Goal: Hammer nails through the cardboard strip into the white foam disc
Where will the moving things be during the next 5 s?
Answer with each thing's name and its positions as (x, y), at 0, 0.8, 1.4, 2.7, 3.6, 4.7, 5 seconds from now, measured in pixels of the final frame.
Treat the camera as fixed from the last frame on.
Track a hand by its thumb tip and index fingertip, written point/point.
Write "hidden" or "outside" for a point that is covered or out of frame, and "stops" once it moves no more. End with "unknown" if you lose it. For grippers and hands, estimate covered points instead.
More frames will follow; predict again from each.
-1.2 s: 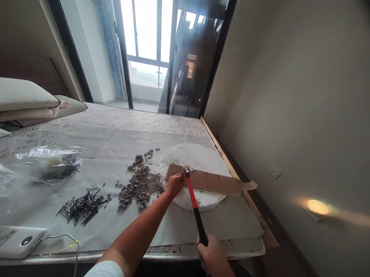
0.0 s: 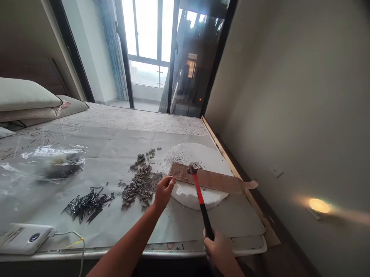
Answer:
red and black claw hammer: (201, 199) (176, 223) (187, 224) stops
left hand: (174, 181)/(176, 182) (145, 187)/(148, 185) (162, 189)/(165, 187) (176, 185)/(176, 176) (175, 191)/(176, 178) (173, 191)/(174, 180) (170, 182)/(172, 184)
right hand: (202, 238)/(202, 239) (210, 246)/(206, 239) (211, 238)/(210, 231) (172, 173)/(166, 172) (175, 179)/(176, 179) (176, 169)/(176, 171) (170, 180)/(170, 180)

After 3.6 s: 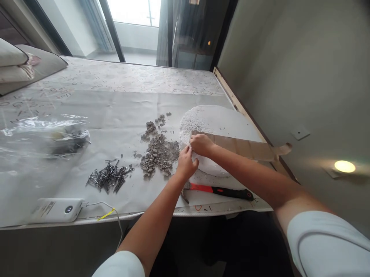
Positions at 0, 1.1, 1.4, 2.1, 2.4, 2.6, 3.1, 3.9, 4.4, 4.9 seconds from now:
left hand: (196, 160)/(195, 146) (194, 160)/(193, 147) (190, 151)/(193, 153) (195, 155)/(198, 159) (195, 155)/(198, 159) (194, 155)/(197, 160) (194, 154)/(197, 157) (192, 154)/(194, 147) (189, 157)/(192, 147) (189, 158)/(190, 147)
right hand: (193, 147)/(194, 146) (197, 136)/(196, 138) (191, 149)/(191, 149) (197, 147)/(198, 150) (197, 147)/(198, 150) (198, 145)/(198, 147) (196, 134)/(197, 135) (201, 146)/(201, 149) (200, 147)/(199, 150) (201, 143)/(201, 144)

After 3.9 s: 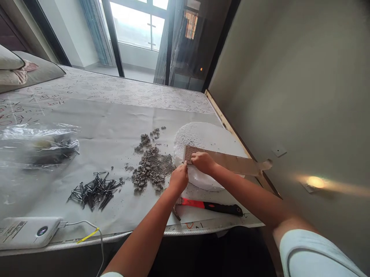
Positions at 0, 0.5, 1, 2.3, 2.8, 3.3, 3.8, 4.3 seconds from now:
right hand: (195, 161)/(195, 164) (194, 162)/(193, 165) (196, 158)/(195, 159) (202, 164)/(202, 163) (205, 163)/(204, 166) (203, 162)/(203, 162) (202, 158)/(201, 162) (199, 160)/(199, 162)

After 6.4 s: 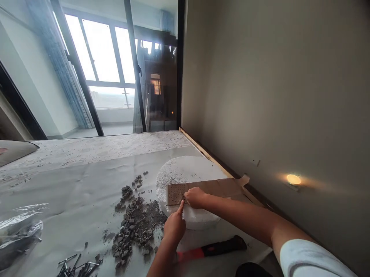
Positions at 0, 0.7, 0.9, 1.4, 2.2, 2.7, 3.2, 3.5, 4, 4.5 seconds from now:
left hand: (179, 222)/(183, 201) (183, 219)/(182, 207) (188, 223)/(186, 225) (182, 217)/(182, 206) (179, 222)/(182, 202) (179, 224)/(182, 203) (180, 225)/(181, 204) (180, 226)/(181, 204) (181, 223)/(182, 203) (181, 221)/(184, 201)
right hand: (190, 203)/(189, 201) (186, 207)/(187, 209) (186, 228)/(188, 229) (194, 197)/(193, 200) (189, 203)/(190, 205) unknown

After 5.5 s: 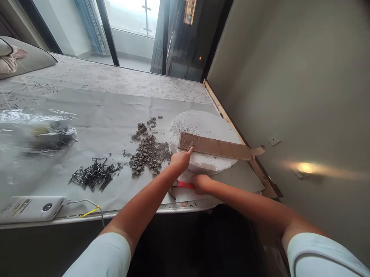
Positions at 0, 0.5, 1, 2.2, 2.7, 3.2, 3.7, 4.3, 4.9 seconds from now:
red and black claw hammer: (194, 185) (209, 192) (219, 159) (212, 155) (210, 143) (219, 148) (202, 185) (198, 183) (198, 183)
right hand: (197, 190)/(196, 188) (216, 201)/(212, 199) (215, 161)/(215, 162) (213, 157)/(210, 157) (213, 147)/(210, 148) (222, 154)/(218, 155) (207, 190)/(208, 189) (197, 150)/(196, 152) (193, 149)/(192, 150)

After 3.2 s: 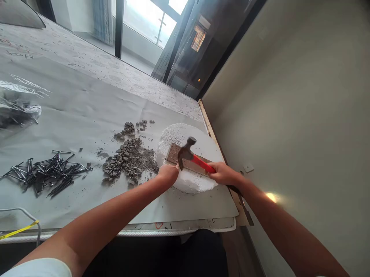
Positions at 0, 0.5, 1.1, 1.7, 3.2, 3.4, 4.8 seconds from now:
red and black claw hammer: (209, 169) (184, 206) (179, 203) stops
small bunch of dark nails: hidden (163, 162) hidden hidden hidden (168, 198) (167, 187)
left hand: (172, 173)/(179, 163) (174, 163)/(171, 162) (172, 173)/(181, 166) (172, 169)/(182, 167) (182, 190)/(178, 191) (176, 190)/(175, 191) (171, 182)/(171, 183)
right hand: (212, 176)/(208, 177) (190, 213)/(191, 213) (187, 166)/(185, 168) (182, 164)/(181, 165) unknown

